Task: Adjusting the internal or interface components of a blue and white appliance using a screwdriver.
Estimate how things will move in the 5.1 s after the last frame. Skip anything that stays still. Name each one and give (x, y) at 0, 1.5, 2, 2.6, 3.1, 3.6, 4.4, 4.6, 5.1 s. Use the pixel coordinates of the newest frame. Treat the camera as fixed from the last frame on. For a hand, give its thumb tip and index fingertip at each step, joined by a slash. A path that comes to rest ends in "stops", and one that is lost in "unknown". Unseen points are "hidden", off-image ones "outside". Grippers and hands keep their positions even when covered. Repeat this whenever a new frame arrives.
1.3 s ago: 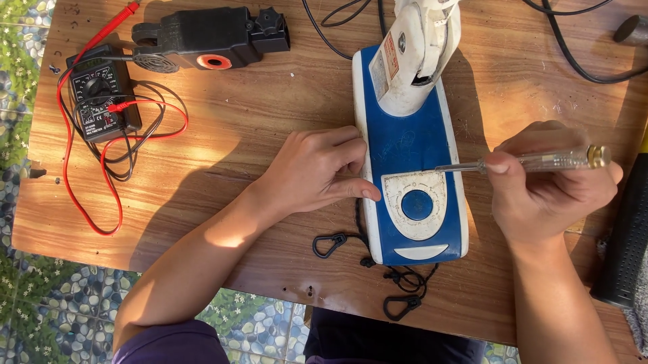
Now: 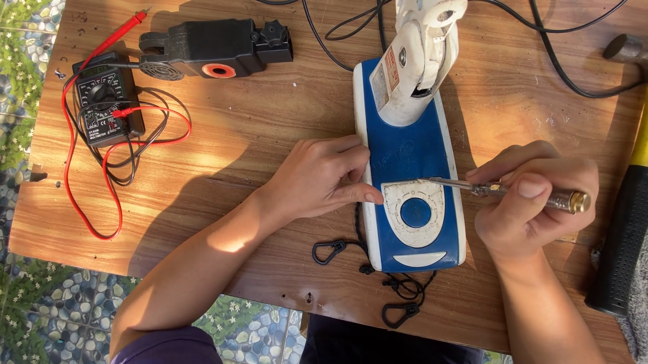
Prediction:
clear-handled tester screwdriver: (509, 192) hidden hidden (513, 157) (494, 219) (473, 174) (518, 174) (504, 190) (463, 177)
left hand: (380, 201)/(347, 180) (397, 190)/(351, 173) unknown

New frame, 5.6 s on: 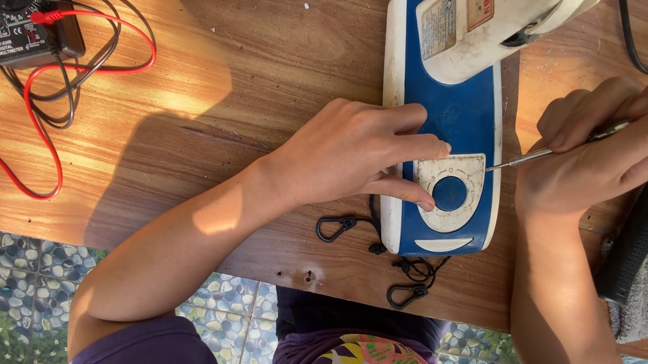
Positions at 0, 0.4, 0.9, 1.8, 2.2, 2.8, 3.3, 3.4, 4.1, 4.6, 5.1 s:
clear-handled tester screwdriver: (572, 145) (579, 173) (575, 174) (544, 137) (487, 122) (453, 99) (529, 125) (529, 122) (557, 115) (557, 162) (513, 236)
left hand: (434, 205)/(428, 154) (432, 219)/(435, 155) (431, 224)/(436, 148) (429, 220)/(442, 138) (426, 220)/(434, 145) (425, 212)/(431, 147) (423, 220)/(424, 148) (422, 220)/(424, 147) (422, 219)/(424, 146) (425, 217)/(450, 130) (421, 217)/(452, 126)
right hand: (647, 99)/(592, 153) (637, 155)/(594, 156) (550, 135)/(555, 149) (515, 99)/(527, 115) (435, 99)/(479, 119) (404, 92)/(459, 118) (548, 79)/(523, 114) (541, 74)/(525, 110) (566, 78)/(544, 107) (623, 152)/(563, 140) (501, 230)/(495, 217)

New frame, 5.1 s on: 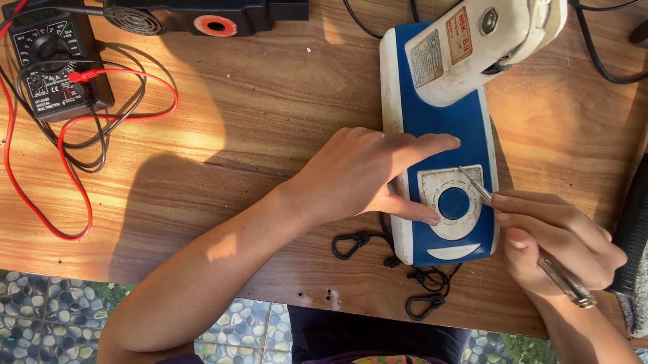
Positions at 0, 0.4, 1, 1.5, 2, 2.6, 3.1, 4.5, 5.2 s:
clear-handled tester screwdriver: (522, 237) (563, 190) (502, 226) (516, 238) (509, 202) (515, 191) (461, 162) (463, 244) (493, 191)
left hand: (436, 226)/(454, 143) (435, 225)/(460, 147) (435, 221)/(457, 156) (435, 222)/(452, 157) (431, 222)/(450, 157) (433, 223)/(450, 156) (434, 220)/(436, 167) (436, 224)/(450, 161) (437, 227)/(447, 166)
right hand: (511, 232)/(503, 221) (564, 151)/(525, 180) (464, 235)/(475, 217) (493, 207)/(485, 209) (447, 206)/(491, 197) (463, 240)/(495, 183) (451, 204)/(443, 156) (404, 264)/(471, 241) (444, 217)/(484, 204)

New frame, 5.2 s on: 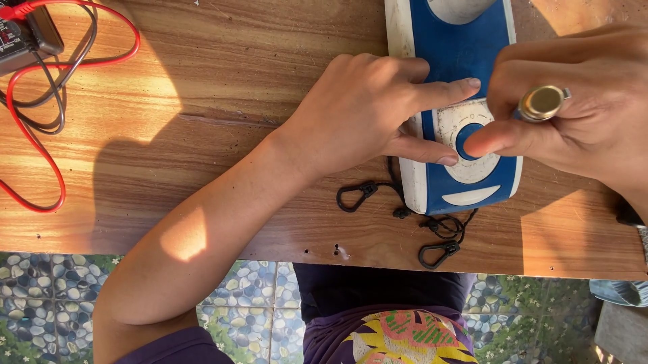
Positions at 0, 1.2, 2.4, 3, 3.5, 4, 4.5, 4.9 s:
clear-handled tester screwdriver: (529, 109) (491, 89) (602, 76) (640, 78) (644, 70) (643, 72) (623, 129) (624, 138)
left hand: (456, 162)/(469, 88) (460, 160)/(446, 99) (455, 163)/(469, 84) (451, 162)/(477, 81) (450, 161)/(485, 76) (446, 160)/(482, 74) (447, 161)/(475, 75) (446, 164)/(474, 76)
right hand: (468, 147)/(513, 129) (454, 96)/(501, 110) (612, 12)/(575, 82) outside outside outside outside/(601, 114) (633, 131)/(600, 137)

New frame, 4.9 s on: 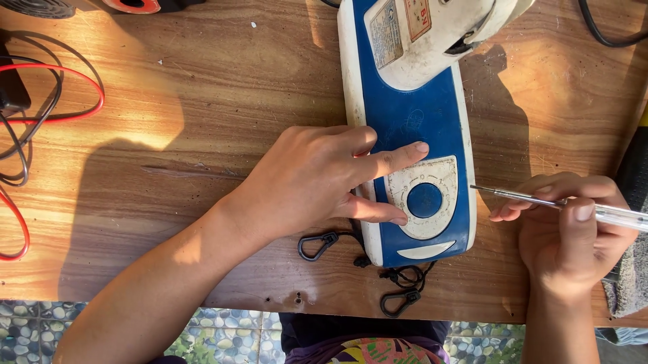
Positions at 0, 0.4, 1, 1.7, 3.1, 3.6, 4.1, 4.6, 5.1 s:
clear-handled tester screwdriver: (569, 207) (566, 211) (565, 216) (569, 224) (637, 231) (644, 232) (624, 217) (610, 201) (606, 197)
right hand: (574, 203)/(550, 202) (551, 203)/(541, 205) (543, 201)/(542, 202) (542, 208)/(543, 209) (643, 227)/(604, 197) outside/(612, 199) outside/(602, 193) (628, 216)/(592, 186) (626, 216)/(591, 184)

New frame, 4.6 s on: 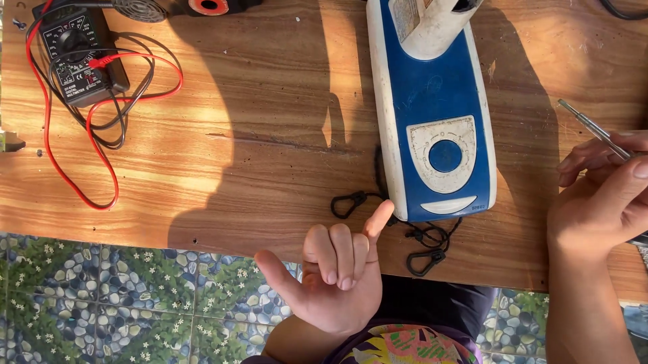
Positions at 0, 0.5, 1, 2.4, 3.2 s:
clear-handled tester screwdriver: (626, 155) (623, 154) (623, 156) (645, 141) outside
left hand: (258, 259)/(329, 281) (264, 257)/(336, 283) (276, 283)/(328, 189) (289, 273)/(372, 234) (297, 287)/(369, 210)
right hand: (642, 163)/(610, 146) (641, 166)/(609, 145) (643, 165)/(609, 146) outside/(621, 144) (643, 210)/(629, 193)

